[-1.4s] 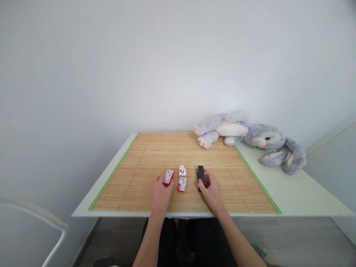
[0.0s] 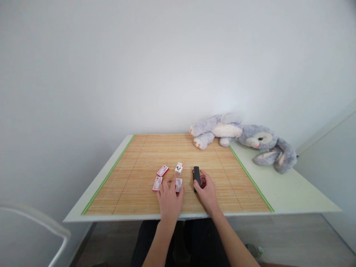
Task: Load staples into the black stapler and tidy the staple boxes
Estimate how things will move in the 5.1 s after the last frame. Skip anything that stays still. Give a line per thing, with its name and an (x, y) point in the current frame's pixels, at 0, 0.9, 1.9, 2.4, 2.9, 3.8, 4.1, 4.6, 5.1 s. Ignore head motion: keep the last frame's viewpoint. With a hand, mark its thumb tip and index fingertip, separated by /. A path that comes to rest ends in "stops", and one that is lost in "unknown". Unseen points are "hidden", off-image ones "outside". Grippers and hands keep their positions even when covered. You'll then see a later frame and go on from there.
black stapler: (196, 178) (182, 180) (192, 179) stops
red and white staple box: (179, 185) (184, 196) (184, 196) (187, 194) (187, 194) (182, 196) stops
left hand: (181, 185)/(177, 175) (183, 200)/(181, 186) (178, 204)/(179, 192) (182, 200)/(185, 191) (181, 202)/(183, 191) (181, 202)/(178, 185) (181, 202)/(177, 184) (179, 204)/(180, 194) (178, 202)/(179, 195)
right hand: (196, 180)/(201, 170) (179, 183)/(177, 177) (217, 184)/(218, 180) (197, 192)/(196, 197) (195, 201)/(194, 189) (180, 179)/(180, 183) (179, 181)/(180, 181) (183, 192)/(182, 193) (186, 196)/(184, 198)

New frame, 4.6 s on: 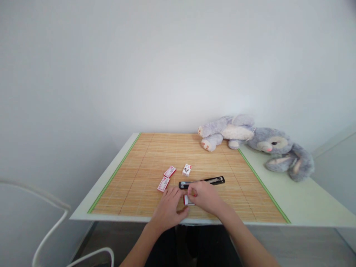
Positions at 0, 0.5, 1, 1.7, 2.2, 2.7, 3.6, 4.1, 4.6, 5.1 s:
black stapler: (201, 182) (201, 182) (201, 182) (201, 182) (201, 182) (201, 182) (192, 182) (187, 182) (204, 179) (204, 179)
red and white staple box: (188, 200) (188, 200) (196, 199) (193, 199) (194, 200) (192, 200) (192, 200) (192, 200) (172, 189) (169, 188)
left hand: (187, 208)/(188, 197) (185, 207)/(187, 198) (186, 206)/(187, 199) (186, 205)/(187, 198) (186, 206)/(187, 200) (189, 207)/(189, 194) (189, 204)/(188, 188) (191, 211)/(191, 191) (173, 194)/(170, 191) (169, 191)/(165, 183)
right hand: (191, 195)/(190, 196) (194, 200)/(191, 202) (204, 206)/(202, 198) (200, 205)/(200, 204) (200, 206)/(201, 206) (198, 203)/(195, 191) (191, 180)/(194, 177) (186, 186)/(186, 181) (203, 180)/(204, 176) (203, 181)/(204, 175)

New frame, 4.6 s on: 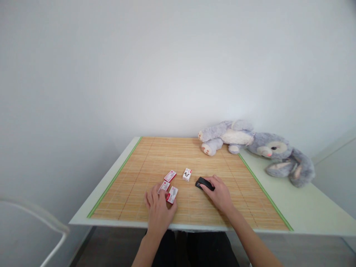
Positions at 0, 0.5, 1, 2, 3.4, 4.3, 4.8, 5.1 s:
black stapler: (204, 184) (205, 184) (205, 185) (205, 184) (205, 184) (180, 194) (157, 190) (156, 190)
white staple box with black picture: (187, 174) (187, 174) (187, 174) (187, 174) (155, 179) (153, 179) (151, 178) (151, 178)
red and white staple box: (172, 194) (169, 193) (169, 192) (150, 193) (153, 190) (149, 189) stops
red and white staple box: (170, 176) (170, 176) (170, 176) (148, 179) (148, 178) (147, 178) stops
red and white staple box: (164, 187) (165, 188) (166, 186) (144, 188) hidden hidden hidden hidden
left hand: (173, 200)/(170, 196) (169, 196)/(166, 188) (169, 193)/(166, 177) (152, 194)/(148, 182) (154, 190)/(156, 180) (151, 186)/(147, 180) (146, 187)/(147, 182) (145, 187)/(145, 182)
right hand: (203, 185)/(204, 181) (204, 186)/(204, 180) (204, 186)/(203, 180) (204, 186)/(204, 180) (204, 185)/(204, 180) (182, 209)/(179, 199) (155, 206)/(159, 190) (153, 207)/(158, 191)

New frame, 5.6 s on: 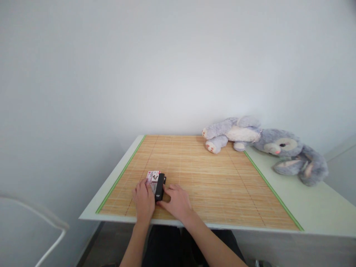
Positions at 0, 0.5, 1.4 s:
left hand: (149, 184)/(150, 179) (149, 184)/(149, 179) (159, 190)/(159, 180)
right hand: (159, 204)/(163, 188) (158, 204)/(162, 187) (189, 191)/(189, 177)

